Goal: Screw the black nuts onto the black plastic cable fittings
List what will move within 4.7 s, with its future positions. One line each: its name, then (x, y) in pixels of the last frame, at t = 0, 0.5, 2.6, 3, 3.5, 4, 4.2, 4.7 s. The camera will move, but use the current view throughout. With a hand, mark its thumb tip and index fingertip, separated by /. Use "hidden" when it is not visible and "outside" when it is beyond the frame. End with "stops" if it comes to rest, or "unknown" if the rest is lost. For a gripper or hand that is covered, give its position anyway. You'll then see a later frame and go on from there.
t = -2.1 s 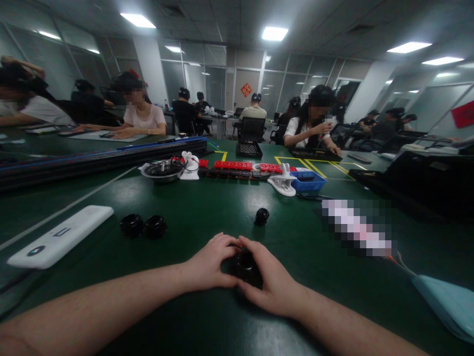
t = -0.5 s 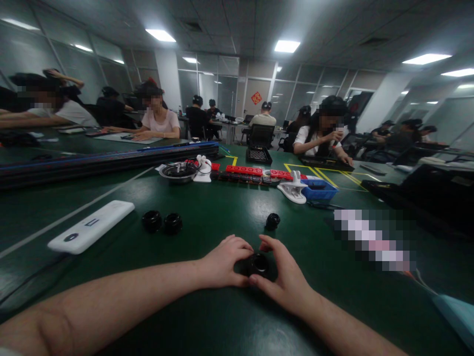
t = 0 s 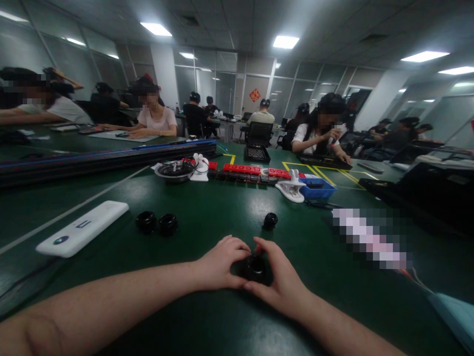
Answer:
right hand: (250, 281)/(254, 240) (251, 280)/(254, 241) (274, 298)/(266, 270) (250, 275)/(258, 240) (253, 276)/(248, 248) (247, 277)/(243, 247) (255, 279)/(243, 254) (253, 279)/(243, 252)

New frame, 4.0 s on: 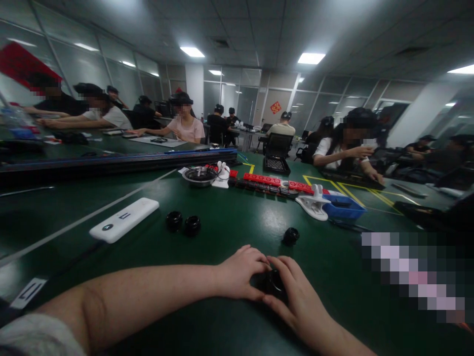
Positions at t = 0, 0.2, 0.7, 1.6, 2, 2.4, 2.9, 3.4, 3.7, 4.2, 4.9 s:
right hand: (268, 292)/(266, 259) (277, 295)/(266, 266) (276, 295)/(267, 264) (279, 292)/(272, 263) (279, 288)/(278, 261) (273, 293)/(270, 260) (271, 297)/(272, 256) (281, 296)/(272, 268) (272, 298)/(270, 259) (275, 296)/(272, 260) (278, 290)/(274, 263)

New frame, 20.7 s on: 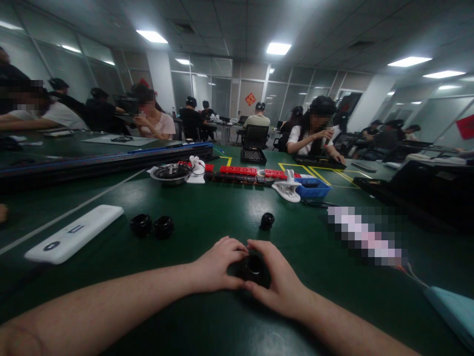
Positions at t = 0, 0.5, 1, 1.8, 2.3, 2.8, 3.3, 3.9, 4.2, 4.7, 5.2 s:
black plastic nut: (254, 267) (253, 267) (256, 265) (253, 267) (253, 268) (256, 264) (256, 265) (256, 264) (253, 267) (255, 266) (266, 257)
right hand: (249, 282)/(246, 245) (251, 282)/(245, 247) (255, 279)/(249, 248) (254, 281)/(247, 244) (256, 283)/(247, 247) (255, 279)/(249, 246) (256, 279)/(248, 247) (255, 278)/(251, 246) (248, 288)/(246, 242) (253, 281)/(245, 250) (260, 264)/(266, 235)

